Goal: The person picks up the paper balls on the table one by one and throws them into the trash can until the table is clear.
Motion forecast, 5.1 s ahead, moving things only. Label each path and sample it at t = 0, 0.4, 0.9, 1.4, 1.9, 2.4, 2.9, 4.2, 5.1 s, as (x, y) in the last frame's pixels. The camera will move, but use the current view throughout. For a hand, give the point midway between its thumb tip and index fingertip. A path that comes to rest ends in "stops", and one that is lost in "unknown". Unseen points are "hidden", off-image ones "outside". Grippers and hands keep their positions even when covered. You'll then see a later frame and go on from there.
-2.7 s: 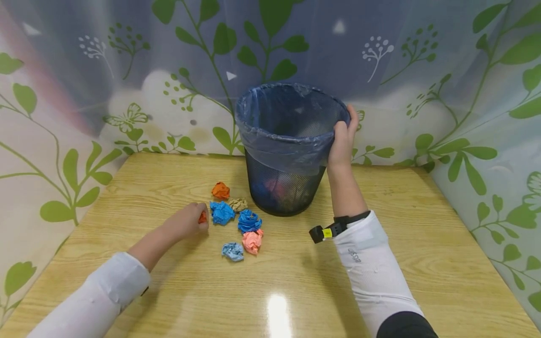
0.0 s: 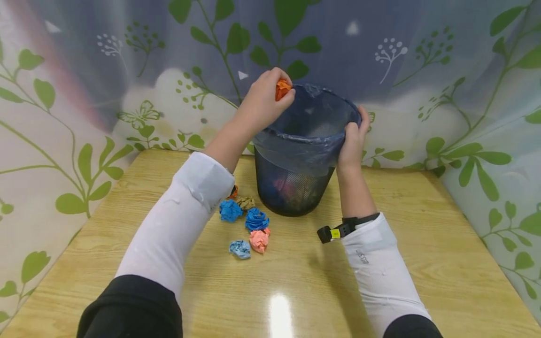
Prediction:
large orange paper ball: (282, 89) (291, 95) (274, 184) stops
left hand: (291, 94) (301, 90) (295, 85) (282, 93) (250, 107) (230, 124) (229, 143) (240, 177) (241, 188)

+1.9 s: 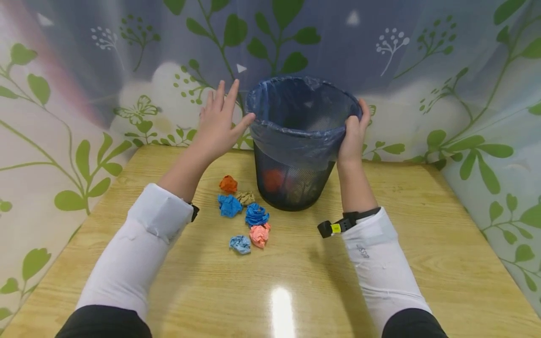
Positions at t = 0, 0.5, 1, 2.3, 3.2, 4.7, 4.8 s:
left hand: (248, 101) (229, 119) (228, 138) (239, 173) (241, 184) (235, 179) (234, 178)

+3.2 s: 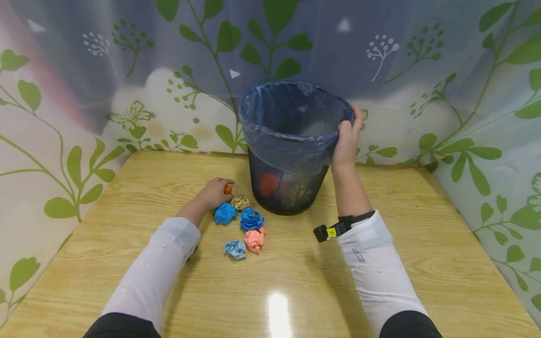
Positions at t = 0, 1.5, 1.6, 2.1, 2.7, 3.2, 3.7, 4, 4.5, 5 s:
small orange paper ball: (227, 189) (223, 182) (222, 180) (216, 170) (206, 140) (208, 119) (224, 95) (239, 89) (271, 94) (282, 103)
left hand: (236, 188) (229, 183) (228, 182) (223, 172) (215, 143) (216, 124) (230, 102) (245, 97) (274, 101) (290, 108)

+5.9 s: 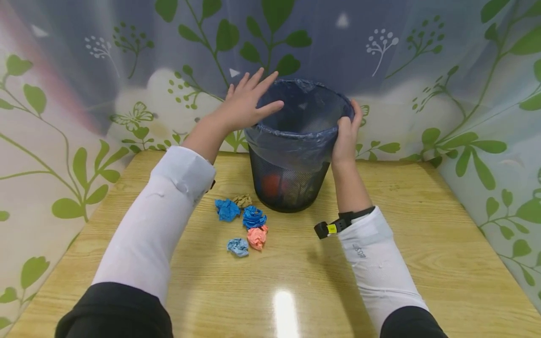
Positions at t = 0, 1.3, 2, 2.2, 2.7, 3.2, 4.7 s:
left hand: (280, 93) (238, 136) (240, 172) (239, 178) (240, 194) (240, 203) (232, 213)

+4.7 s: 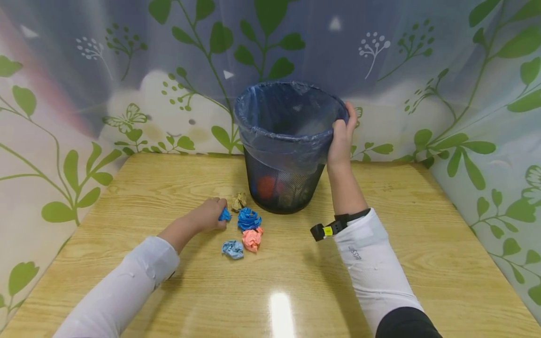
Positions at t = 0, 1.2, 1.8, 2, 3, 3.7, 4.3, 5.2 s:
bright blue paper ball: (224, 215) (218, 194) (215, 175) (215, 164) (222, 110) (260, 93) (280, 99) hidden
left hand: (227, 215) (223, 196) (221, 177) (222, 165) (231, 114) (269, 97) (291, 100) (281, 87)

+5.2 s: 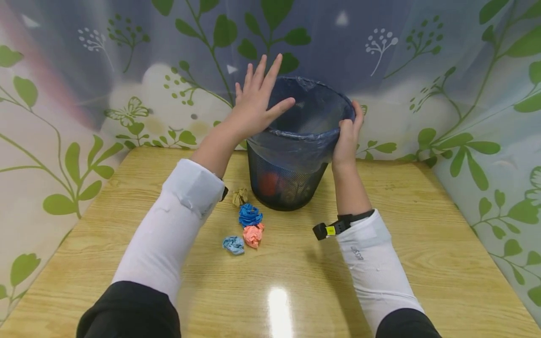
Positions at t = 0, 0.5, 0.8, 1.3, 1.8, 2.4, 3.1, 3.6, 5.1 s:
tan paper ball: (240, 197) (240, 197) (240, 197) (240, 197) (240, 197) (240, 197) (241, 196) (241, 196) (230, 190)
left hand: (287, 83) (260, 90) (245, 103) (230, 128) (234, 155) (242, 175) (250, 191) (246, 195) (235, 194)

